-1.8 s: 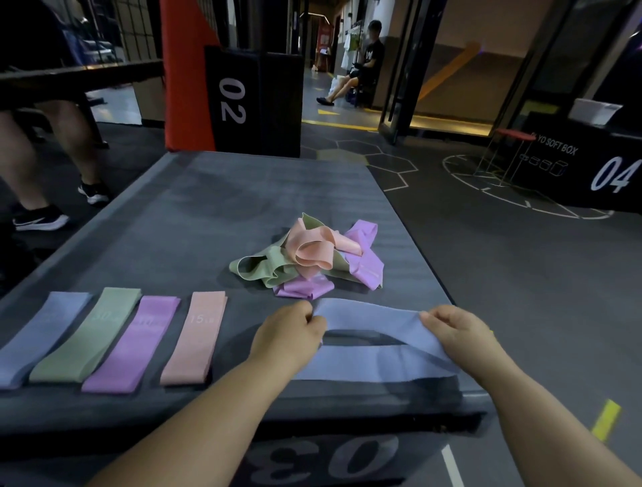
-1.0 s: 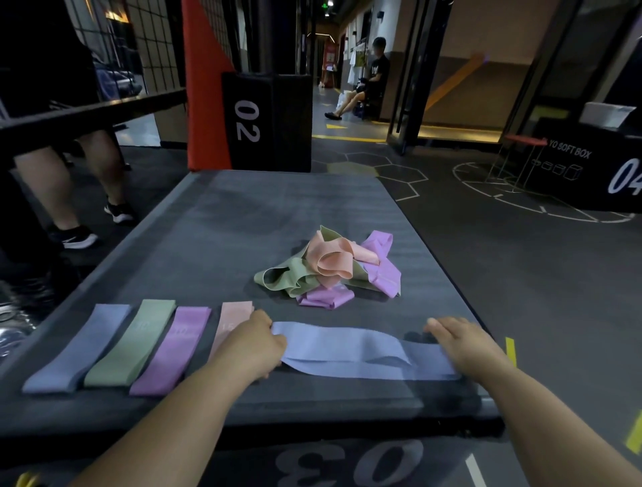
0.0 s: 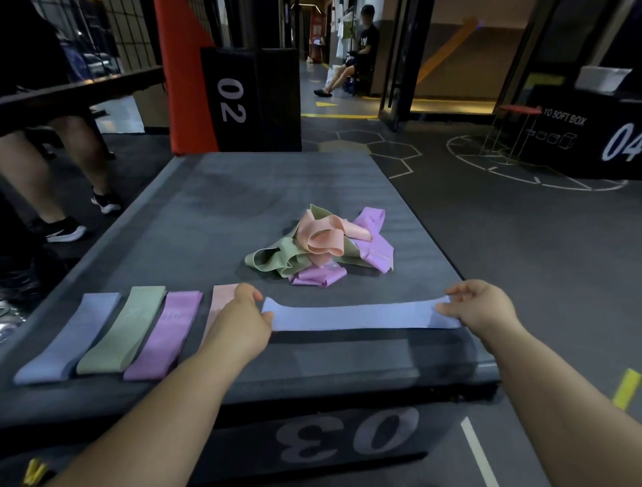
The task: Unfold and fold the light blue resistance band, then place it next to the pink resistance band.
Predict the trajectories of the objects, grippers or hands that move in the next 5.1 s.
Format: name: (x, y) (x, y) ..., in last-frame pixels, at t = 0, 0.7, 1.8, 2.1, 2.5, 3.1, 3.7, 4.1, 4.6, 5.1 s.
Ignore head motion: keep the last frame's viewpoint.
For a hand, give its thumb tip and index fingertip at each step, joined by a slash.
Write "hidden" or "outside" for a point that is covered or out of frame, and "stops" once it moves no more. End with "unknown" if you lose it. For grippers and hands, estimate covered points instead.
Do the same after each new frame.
light blue resistance band: (359, 316) (355, 330) (368, 316) (364, 317) (354, 327) (337, 331) (336, 333) (337, 333) (355, 308) (365, 318)
left hand: (268, 309)/(259, 299) (325, 319)/(312, 292) (337, 334)/(337, 298) (327, 331)/(325, 298) (327, 337)/(321, 295) (311, 339)/(306, 323) (301, 326)/(286, 301) (303, 323)/(291, 309) (327, 318)/(327, 309) (317, 342)/(334, 336)
right hand: (436, 308)/(446, 296) (356, 318)/(361, 330) (389, 301)/(376, 298) (413, 296)/(403, 292) (393, 308)/(391, 301) (375, 316)/(372, 310) (375, 325)/(373, 312) (380, 326)/(366, 309) (404, 305)/(389, 301) (418, 308)/(396, 307)

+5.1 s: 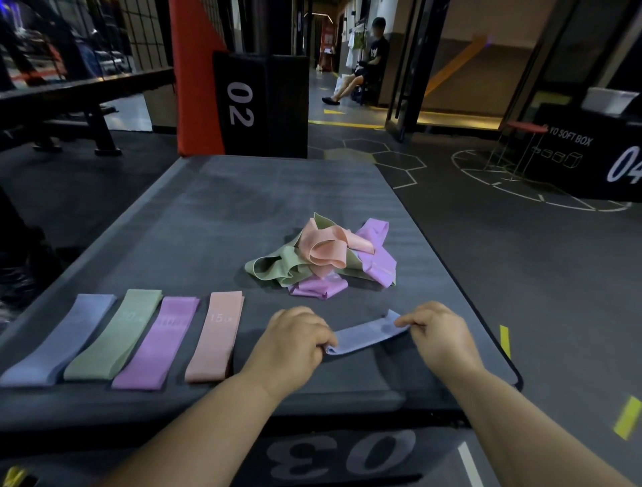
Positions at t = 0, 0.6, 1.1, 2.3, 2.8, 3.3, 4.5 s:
light blue resistance band: (365, 334) (361, 343) (359, 342) (363, 342) (359, 342) (345, 331) (41, 328)
left hand: (315, 358)/(332, 352) (339, 353)/(341, 342) (330, 350)/(347, 323) (336, 341)/(327, 341) (331, 343)/(319, 323) (316, 344)/(309, 322) (1, 364)/outside
right hand: (420, 326)/(397, 324) (394, 332)/(388, 321) (392, 338)/(378, 305) (404, 330)/(397, 291) (400, 327)/(407, 335) (385, 307)/(389, 303) (99, 279)/(90, 279)

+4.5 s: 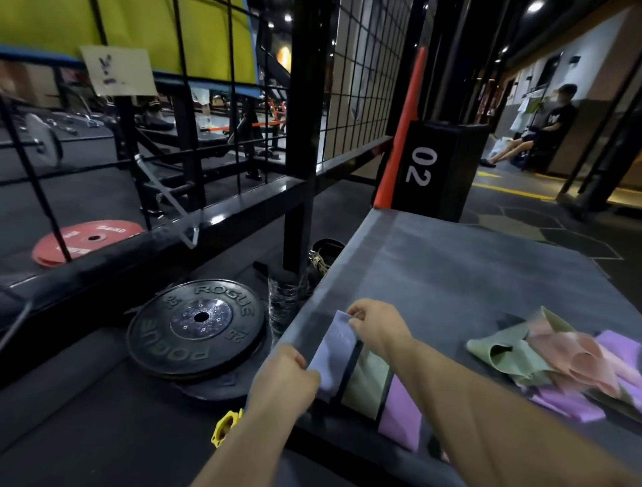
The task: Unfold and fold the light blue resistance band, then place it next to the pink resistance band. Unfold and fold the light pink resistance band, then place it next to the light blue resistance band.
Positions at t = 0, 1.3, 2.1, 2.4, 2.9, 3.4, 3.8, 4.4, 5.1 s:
light pink resistance band: (575, 358) (575, 358) (575, 358) (575, 358) (575, 358) (575, 358) (572, 353) (618, 461) outside
left hand: (308, 372)/(301, 367) (306, 378)/(312, 353) (317, 373)/(311, 342) (316, 374)/(311, 345) (371, 354)/(362, 354) (572, 454)/(557, 437) (584, 447)/(557, 421) (634, 458)/outside (585, 426)/(581, 417)
right hand: (357, 318)/(347, 315) (349, 322)/(338, 315) (332, 338)/(331, 314) (332, 337)/(330, 314) (396, 336)/(391, 321) (637, 469)/(635, 451) (607, 374)/(604, 365) outside outside

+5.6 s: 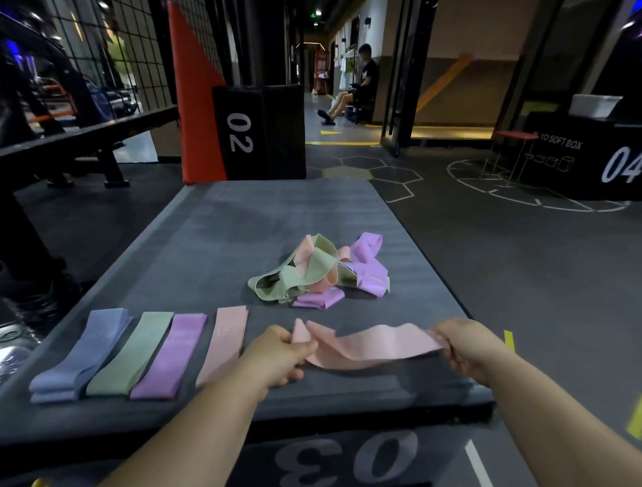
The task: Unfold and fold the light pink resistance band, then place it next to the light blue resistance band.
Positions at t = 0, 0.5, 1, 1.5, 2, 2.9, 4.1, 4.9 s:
light pink resistance band: (369, 346) (370, 348) (369, 355) (368, 348) (355, 359) (357, 341) (370, 336) (377, 346)
left hand: (314, 340)/(300, 343) (298, 330)/(289, 311) (298, 351)/(298, 318) (306, 334)/(302, 338) (296, 330)/(300, 326) (292, 319)/(292, 319) (292, 337)/(290, 324) (322, 369)/(313, 343)
right hand: (434, 328)/(435, 340) (436, 356)/(431, 329) (414, 354)/(421, 334) (434, 310)/(428, 330) (407, 371)/(406, 331) (410, 327)/(411, 331) (442, 310)/(458, 328) (462, 324)/(444, 309)

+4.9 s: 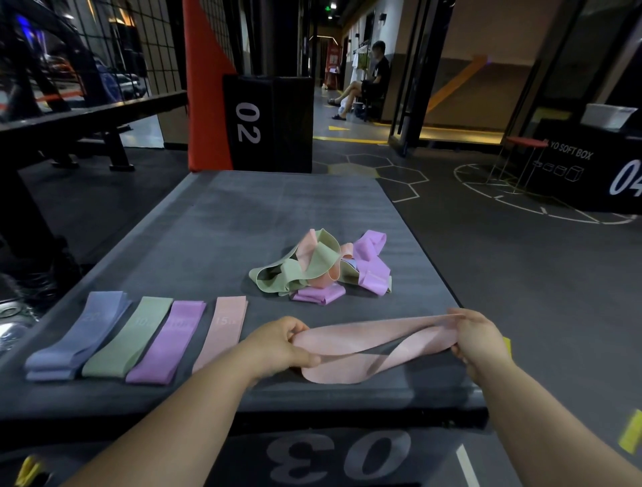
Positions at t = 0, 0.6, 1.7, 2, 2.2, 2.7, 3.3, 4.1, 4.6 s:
light pink resistance band: (375, 344) (375, 333) (363, 340) (366, 345) (367, 344) (371, 333) (359, 330) (354, 349) (341, 349)
left hand: (319, 365)/(311, 338) (294, 338)/(298, 334) (275, 326)/(273, 323) (290, 339)/(279, 338) (288, 320)/(278, 322) (272, 325)/(276, 327) (284, 308)/(274, 317) (272, 337)/(265, 326) (315, 337)/(304, 301)
right hand: (462, 327)/(445, 311) (469, 330)/(451, 308) (455, 337)/(433, 329) (438, 326)/(446, 323) (442, 329)/(453, 320) (454, 325)/(453, 326) (436, 330)/(440, 328) (441, 343)/(430, 338) (332, 334)/(344, 355)

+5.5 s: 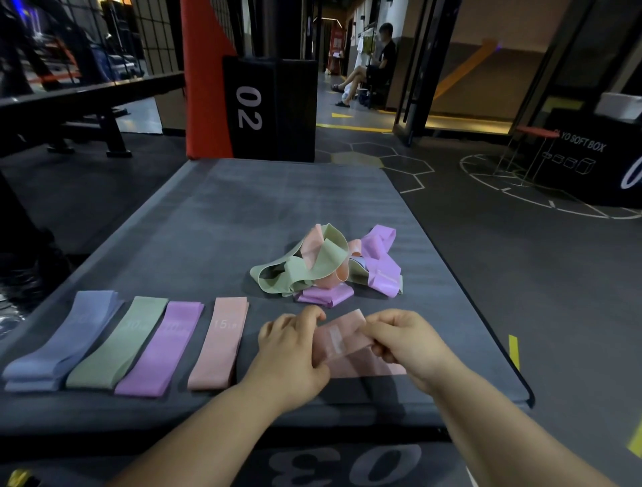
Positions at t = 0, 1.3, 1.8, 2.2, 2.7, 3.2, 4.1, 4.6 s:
light pink resistance band: (347, 343) (361, 358) (358, 363) (358, 364) (360, 364) (358, 357) (361, 342) (360, 349)
left hand: (326, 355)/(322, 307) (322, 364)/(318, 333) (324, 373)/(317, 343) (324, 358)/(319, 345) (323, 360)/(320, 342) (322, 360)/(320, 348) (313, 356)/(325, 352) (338, 360)/(345, 342)
right hand: (363, 331)/(363, 338) (411, 351)/(412, 353) (407, 357)/(407, 356) (407, 361)/(403, 353) (408, 357)/(393, 355) (408, 344)/(397, 347) (399, 332)/(384, 312) (398, 340)/(368, 312)

